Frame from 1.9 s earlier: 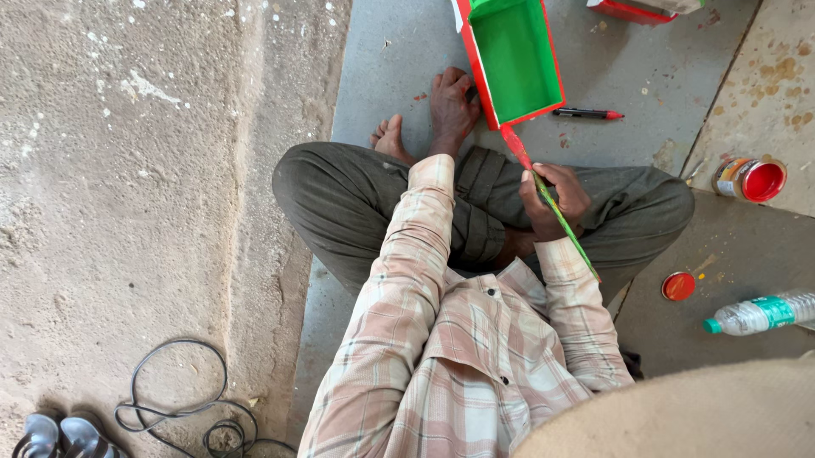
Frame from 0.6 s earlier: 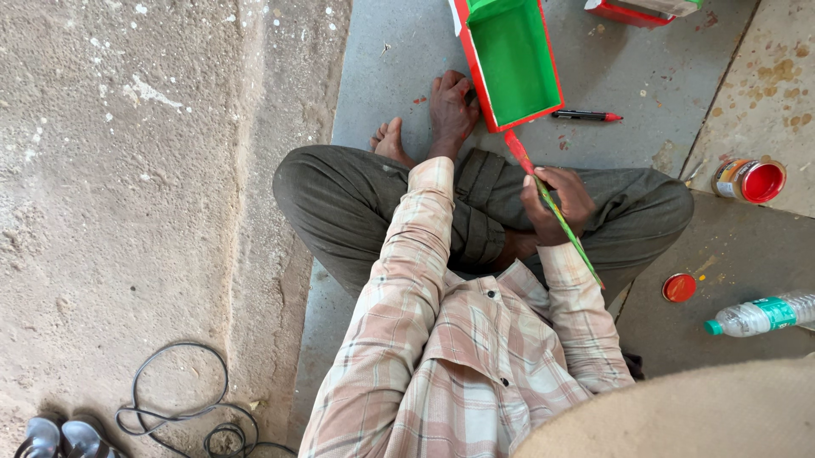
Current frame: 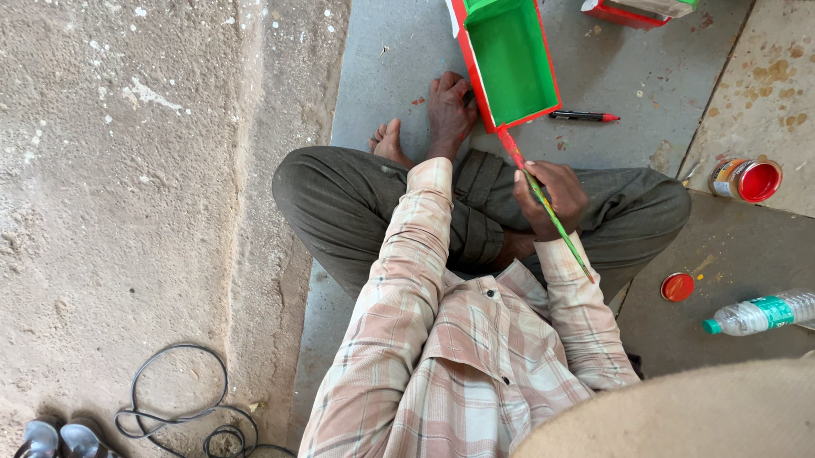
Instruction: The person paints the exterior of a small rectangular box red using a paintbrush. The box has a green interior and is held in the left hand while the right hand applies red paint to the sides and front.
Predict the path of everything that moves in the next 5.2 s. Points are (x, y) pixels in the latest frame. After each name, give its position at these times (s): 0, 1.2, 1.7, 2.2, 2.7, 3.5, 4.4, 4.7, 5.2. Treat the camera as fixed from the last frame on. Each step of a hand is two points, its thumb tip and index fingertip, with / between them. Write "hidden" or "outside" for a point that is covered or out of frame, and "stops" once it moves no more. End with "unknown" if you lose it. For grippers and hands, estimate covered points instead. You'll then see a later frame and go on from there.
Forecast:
red and green box (toy truck): (502, 41) (499, 43) (496, 45) (496, 43) (504, 39) (506, 24) (509, 40) (516, 49) (521, 60)
green-handled paintbrush: (545, 204) (570, 199) (598, 189) (599, 194) (597, 189) (599, 187) (593, 184) (589, 186) (586, 186)
left hand: (473, 99)/(472, 88) (469, 100)/(470, 88) (468, 102)/(466, 91) (467, 100)/(468, 89) (473, 106)/(477, 92) (423, 33)/(408, 6) (426, 71)/(405, 28) (435, 90)/(411, 53) (447, 108)/(416, 73)
right hand: (521, 174)/(531, 165) (544, 171)/(554, 163) (577, 155)/(585, 150) (583, 165)/(590, 159) (586, 165)/(590, 159) (587, 163)/(590, 156) (577, 160)/(580, 152) stops

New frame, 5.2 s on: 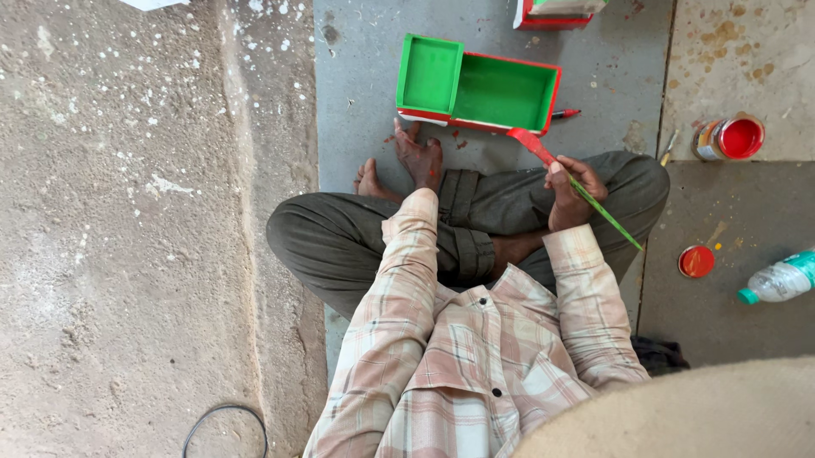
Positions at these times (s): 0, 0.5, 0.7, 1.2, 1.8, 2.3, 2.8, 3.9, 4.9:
green-handled paintbrush: (577, 186) (583, 185) (582, 186) (578, 189) (523, 184) (510, 183) (510, 184) (513, 185) (680, 210)
left hand: (432, 140)/(396, 117) (434, 151)/(402, 129) (441, 156)/(408, 130) (364, 146)/(387, 137) (394, 140)/(372, 127) (394, 146)/(370, 133) (395, 146)/(368, 133) (397, 146)/(368, 133) (388, 147)/(362, 141)
right hand: (558, 166)/(561, 158) (568, 162)/(571, 154) (562, 164)/(567, 155) (556, 165)/(561, 157) (497, 161)/(506, 152) (486, 162)/(494, 152) (485, 162)/(493, 153) (487, 162)/(494, 153) (674, 173)/(681, 175)

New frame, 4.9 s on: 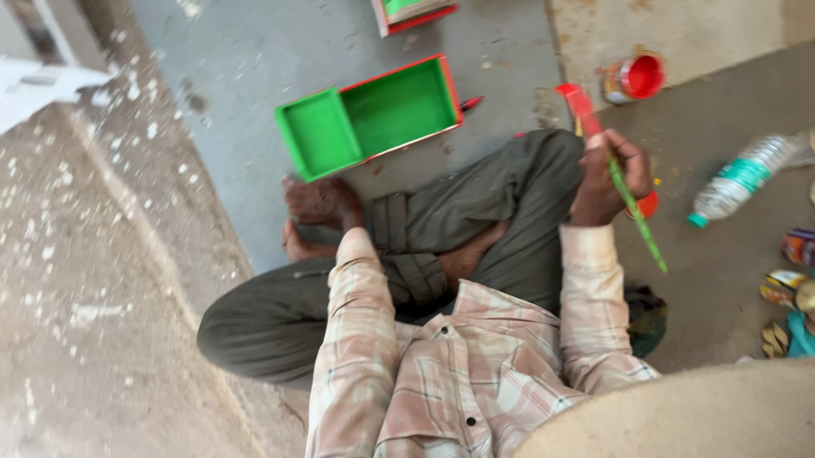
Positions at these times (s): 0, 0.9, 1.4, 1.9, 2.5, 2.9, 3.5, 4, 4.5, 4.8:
green-handled paintbrush: (616, 176) (687, 152) (693, 169) (567, 203) (507, 199) (513, 197) (519, 196) stops
right hand: (601, 140)/(609, 139) (665, 122)/(672, 122) (677, 135)/(680, 135) (545, 172)/(554, 167) (480, 177)/(490, 168) (487, 171)/(497, 165) (494, 169)/(502, 162) stops

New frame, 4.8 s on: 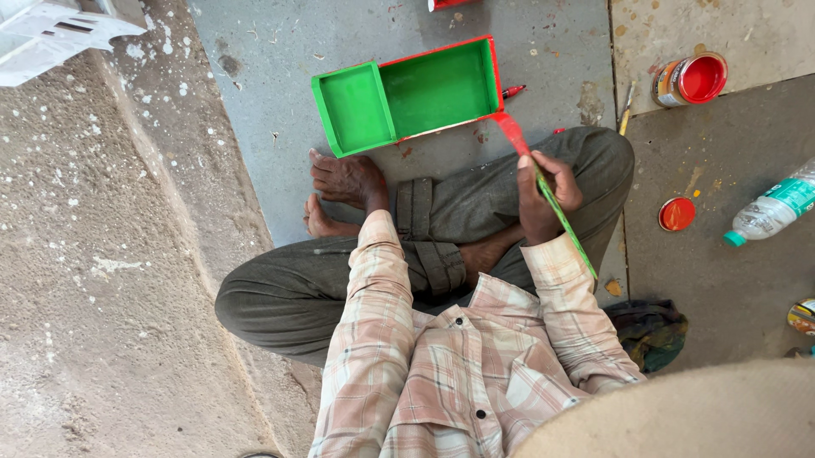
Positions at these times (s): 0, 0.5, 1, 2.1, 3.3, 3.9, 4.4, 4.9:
green-handled paintbrush: (546, 191) (546, 192) (527, 197) (513, 204) (488, 205) (518, 206) (722, 187) (721, 166)
right hand: (525, 161)/(535, 155) (527, 161)/(537, 155) (507, 165)/(519, 159) (490, 171)/(501, 163) (464, 178)/(474, 170) (495, 179)/(505, 170) (718, 141)/(718, 143) (710, 127)/(711, 130)

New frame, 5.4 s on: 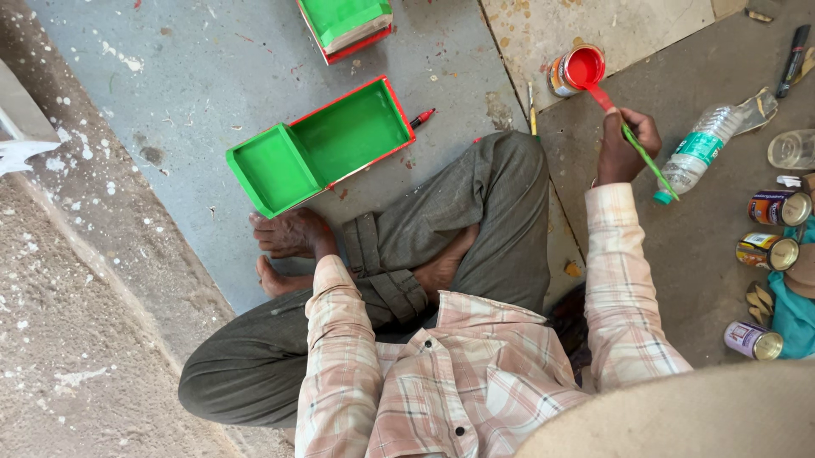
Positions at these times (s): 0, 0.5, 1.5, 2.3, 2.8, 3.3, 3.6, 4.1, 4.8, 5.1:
green-handled paintbrush: (633, 140) (569, 184) (408, 216) (402, 219) (403, 219) (404, 219) (409, 220) (412, 220) (430, 218) (421, 223)
right hand: (618, 110)/(619, 111) (550, 157)/(553, 154) (376, 202)/(381, 192) (368, 206)/(373, 195) (370, 205)/(375, 194) (373, 204)/(379, 193) (375, 204)/(381, 194) (381, 202)/(385, 192) (399, 194)/(406, 185) (392, 197)/(398, 188)

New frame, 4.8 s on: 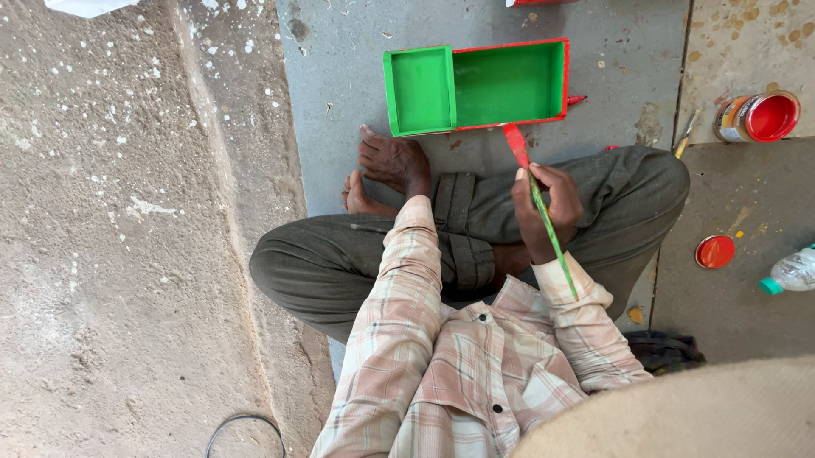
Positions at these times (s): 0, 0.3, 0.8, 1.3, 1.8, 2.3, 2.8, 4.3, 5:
green-handled paintbrush: (541, 210) (530, 211) (536, 208) (531, 213) (530, 207) (543, 209) (575, 213) (622, 203) (621, 203)
left hand: (396, 131)/(361, 127) (395, 131)/(361, 128) (396, 128)/(360, 128) (397, 130)/(362, 128) (397, 135)/(361, 128) (396, 131)/(362, 131) (395, 134)/(362, 130) (356, 100)/(392, 99) (394, 105)/(412, 109)
right hand: (520, 174)/(534, 168) (512, 174)/(525, 167) (512, 173)/(525, 166) (512, 174)/(524, 168) (507, 172)/(520, 166) (521, 176)/(535, 170) (557, 175)/(570, 171) (614, 168)/(618, 163) (611, 165)/(616, 162)

